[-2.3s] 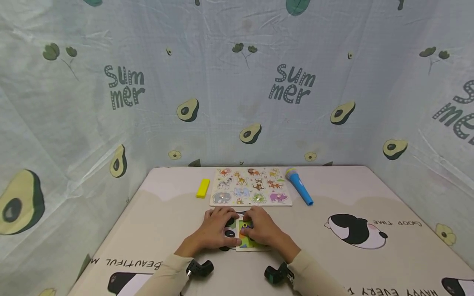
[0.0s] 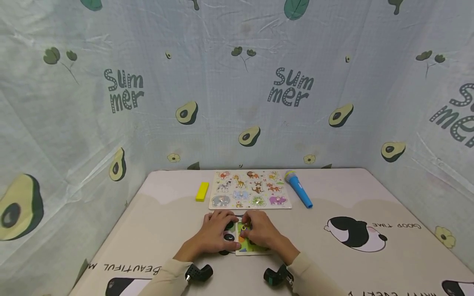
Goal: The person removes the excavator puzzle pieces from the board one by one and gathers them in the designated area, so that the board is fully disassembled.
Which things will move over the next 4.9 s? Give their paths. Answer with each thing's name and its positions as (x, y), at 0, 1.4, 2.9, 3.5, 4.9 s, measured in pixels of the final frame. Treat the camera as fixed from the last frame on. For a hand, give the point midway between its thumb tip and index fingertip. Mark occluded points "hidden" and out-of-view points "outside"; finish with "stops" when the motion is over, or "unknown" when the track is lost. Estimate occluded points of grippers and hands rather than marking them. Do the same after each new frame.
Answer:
green corner puzzle piece with excavator arm: (244, 227) (273, 216) (273, 217) hidden (274, 218)
right hand: (238, 228) (272, 212) (267, 213) (250, 221) (241, 231)

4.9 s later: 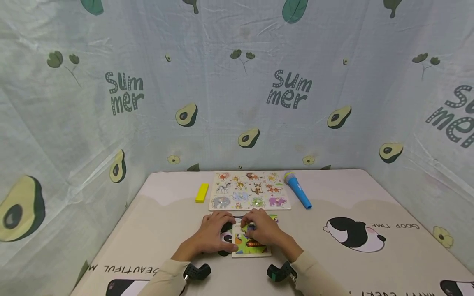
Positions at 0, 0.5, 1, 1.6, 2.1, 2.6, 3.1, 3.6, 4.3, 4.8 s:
green edge puzzle piece with cab window: (250, 228) (251, 228) (251, 227) (251, 224) (270, 210) (281, 209) (284, 214) (283, 217) stops
right hand: (241, 231) (242, 229) (242, 230) (246, 225) (264, 211) (278, 210) (282, 213) (281, 215) (281, 216) (278, 212)

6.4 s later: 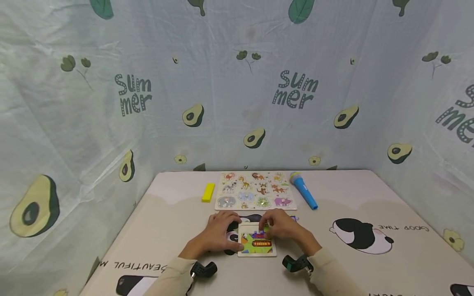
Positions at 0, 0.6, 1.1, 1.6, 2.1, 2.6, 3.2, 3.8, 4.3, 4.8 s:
green corner puzzle piece with purple patch: (265, 229) (267, 227) (265, 224) (276, 216) (293, 213) (303, 216) stops
right hand: (259, 233) (260, 228) (260, 223) (272, 212) (288, 207) (298, 211) (299, 213) (299, 215) (298, 213) (291, 203)

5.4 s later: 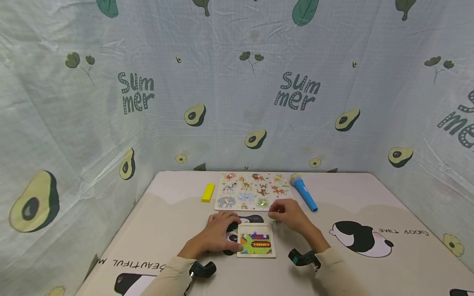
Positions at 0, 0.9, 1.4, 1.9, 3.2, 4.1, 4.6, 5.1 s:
green puzzle piece with orange bucket: (246, 239) (246, 239) (246, 239) (246, 237) (280, 227) stops
right hand: (266, 214) (244, 238) (245, 239) (245, 238) (278, 223) (280, 229) (274, 226) (254, 238)

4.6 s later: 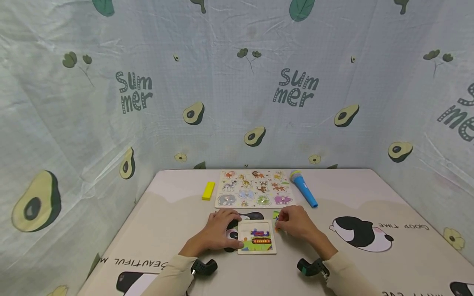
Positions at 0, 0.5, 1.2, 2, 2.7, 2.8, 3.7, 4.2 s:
purple and red puzzle piece: (256, 236) (256, 236) (256, 235) (257, 232) (278, 223) (282, 221) (293, 226) (294, 227)
right hand: (274, 224) (254, 236) (252, 236) (254, 228) (276, 220) (279, 218) (291, 222) (291, 224)

